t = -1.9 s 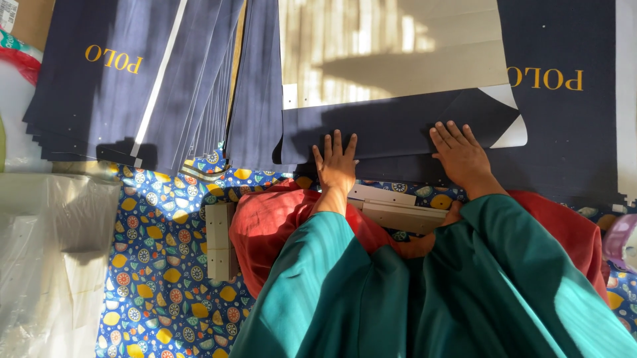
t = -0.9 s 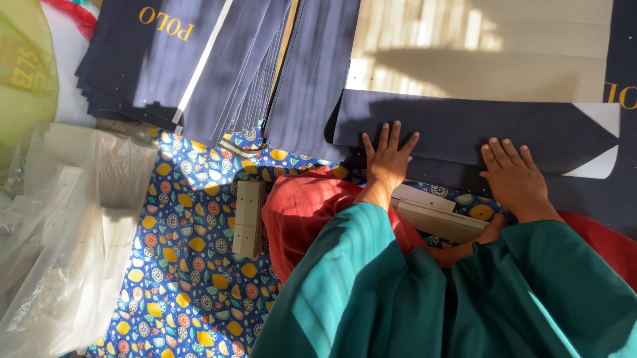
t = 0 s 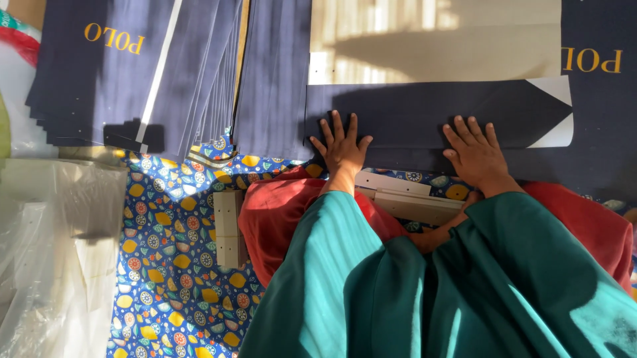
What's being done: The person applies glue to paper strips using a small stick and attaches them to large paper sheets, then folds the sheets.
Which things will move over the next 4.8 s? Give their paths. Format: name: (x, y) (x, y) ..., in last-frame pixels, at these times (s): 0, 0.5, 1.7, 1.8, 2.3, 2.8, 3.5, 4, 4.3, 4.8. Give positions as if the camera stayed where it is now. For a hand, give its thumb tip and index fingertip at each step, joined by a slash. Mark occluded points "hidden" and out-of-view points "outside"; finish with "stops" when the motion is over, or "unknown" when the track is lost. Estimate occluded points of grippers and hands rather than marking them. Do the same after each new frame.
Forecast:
left hand: (368, 136)/(353, 116) (370, 135)/(352, 115) (381, 145)/(353, 117) (381, 145)/(353, 117) (383, 146)/(351, 116) (382, 144)/(353, 115) (373, 134)/(352, 114) (372, 137)/(348, 114) (376, 142)/(347, 114) (383, 143)/(349, 112)
right hand: (443, 149)/(446, 125) (441, 147)/(444, 124) (443, 139)/(447, 118) (444, 142)/(452, 118) (525, 144)/(565, 121) (480, 151)/(500, 119) (378, 176)/(386, 142) (375, 174)/(382, 144) (375, 170)/(381, 145) (498, 152)/(533, 144)

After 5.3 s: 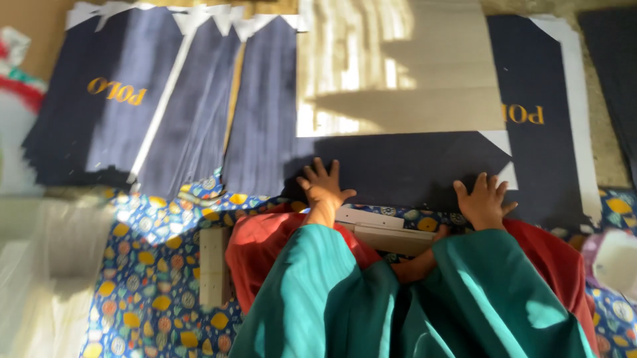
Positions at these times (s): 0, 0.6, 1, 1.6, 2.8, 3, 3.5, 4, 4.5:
navy POLO paper bag sheet: (400, 99) (401, 98) (402, 114) (435, 113) (441, 105) (461, 120) (425, 157) (430, 123) (431, 113)
left hand: (355, 192)/(334, 162) (366, 193)/(366, 195) (377, 215)/(361, 184) (326, 160)/(318, 154) (331, 185)/(318, 165) (360, 196)/(336, 170) (340, 187)/(321, 159) (371, 204)/(373, 169) (377, 201)/(373, 168)
right hand: (457, 180)/(485, 174) (415, 180)/(424, 187) (451, 208)/(457, 187) (568, 121)/(568, 127) (382, 222)/(384, 194) (377, 222)/(373, 197) (518, 201)/(511, 207) (539, 140)/(541, 139) (412, 184)/(436, 146)

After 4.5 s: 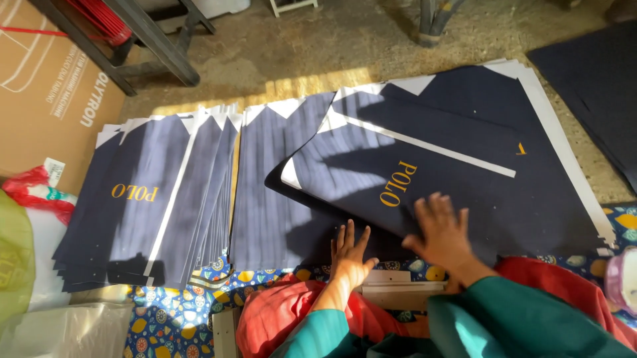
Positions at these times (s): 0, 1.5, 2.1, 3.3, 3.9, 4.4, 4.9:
left hand: (377, 260)/(368, 228) (369, 236)/(372, 215) (358, 239)/(366, 217) (354, 234)/(345, 216) (356, 238)/(344, 219) stops
right hand: (406, 238)/(420, 199) (442, 243)/(442, 215) (439, 237)/(438, 211) (435, 245)/(445, 218) (442, 231)/(456, 212) (462, 228)/(489, 208) (524, 224)/(545, 198)

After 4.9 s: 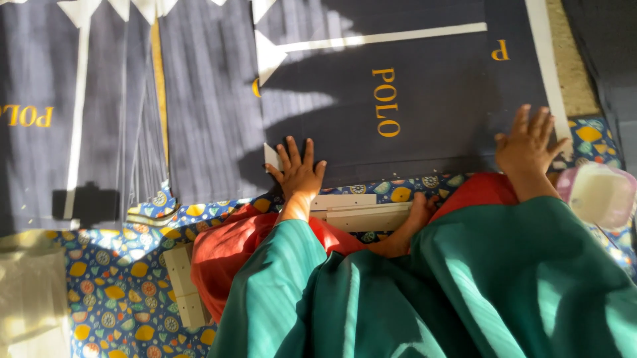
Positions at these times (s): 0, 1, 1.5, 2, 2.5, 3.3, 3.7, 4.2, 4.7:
navy POLO paper bag sheet: (380, 85) (392, 84) (395, 85) (391, 84) (392, 87) (392, 83) (392, 84) (376, 84) (349, 85)
left hand: (323, 160)/(307, 140) (324, 156)/(310, 139) (306, 163)/(287, 139) (299, 163)/(256, 148) (275, 170)/(248, 147) (273, 167)/(250, 145) (273, 169)/(249, 146) (270, 172)/(246, 148) (298, 169)/(278, 152)
right hand: (502, 135)/(528, 106) (319, 206)/(320, 168) (321, 197)/(323, 163) (390, 174)/(418, 154) (383, 179)/(414, 156) (318, 196)/(329, 163) (328, 186)/(346, 157) (462, 134)/(493, 128) (448, 154)/(447, 150)

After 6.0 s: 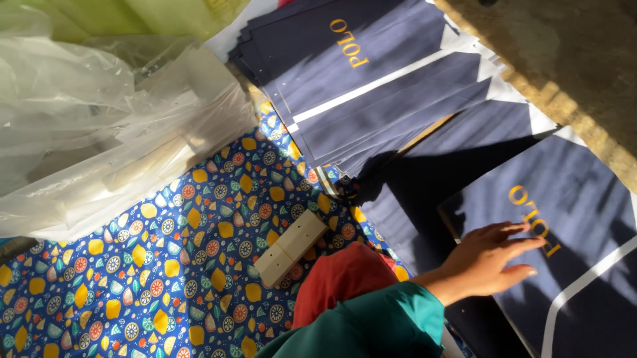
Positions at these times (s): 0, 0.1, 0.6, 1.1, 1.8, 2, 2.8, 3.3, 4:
navy POLO paper bag sheet: (557, 244) (557, 227) (424, 109) (370, 81) stops
navy POLO paper bag sheet: (463, 159) (463, 159) (463, 159) (463, 159) (463, 159) (463, 159) (558, 307) (555, 293) (557, 301)
left hand: (532, 270)/(542, 238) (534, 261)/(544, 235) (502, 236)/(504, 211) (472, 203)/(469, 183) (483, 328)/(514, 307) (457, 334)/(487, 317) (455, 313)/(462, 305) (452, 302)/(457, 298) (439, 306)/(450, 299)
right hand: (609, 357)/(614, 350) (582, 343)/(582, 334) (404, 197)/(422, 194) (379, 172)/(394, 161) outside outside outside outside outside

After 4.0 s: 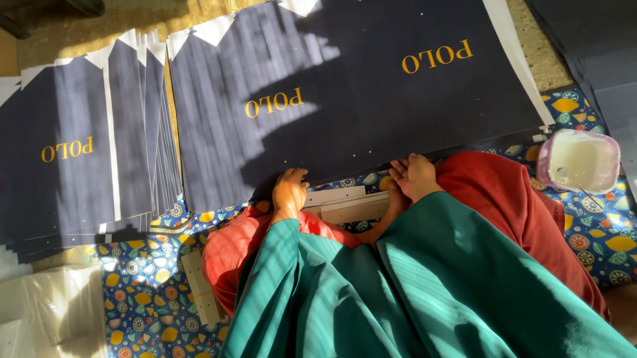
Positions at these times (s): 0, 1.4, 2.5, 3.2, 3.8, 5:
navy POLO paper bag sheet: (348, 89) (299, 117) (270, 135) (255, 158) (241, 180) (214, 210)
left hand: (307, 182)/(306, 171) (392, 121)/(395, 104) (300, 172)/(308, 171) (250, 180)/(253, 180) (283, 182)/(284, 182) (289, 187)/(287, 187)
right hand: (415, 155)/(408, 156) (397, 149)/(396, 131) (436, 140)/(423, 120) (366, 159)/(361, 150) (286, 196)/(282, 181) (310, 176)/(302, 178)

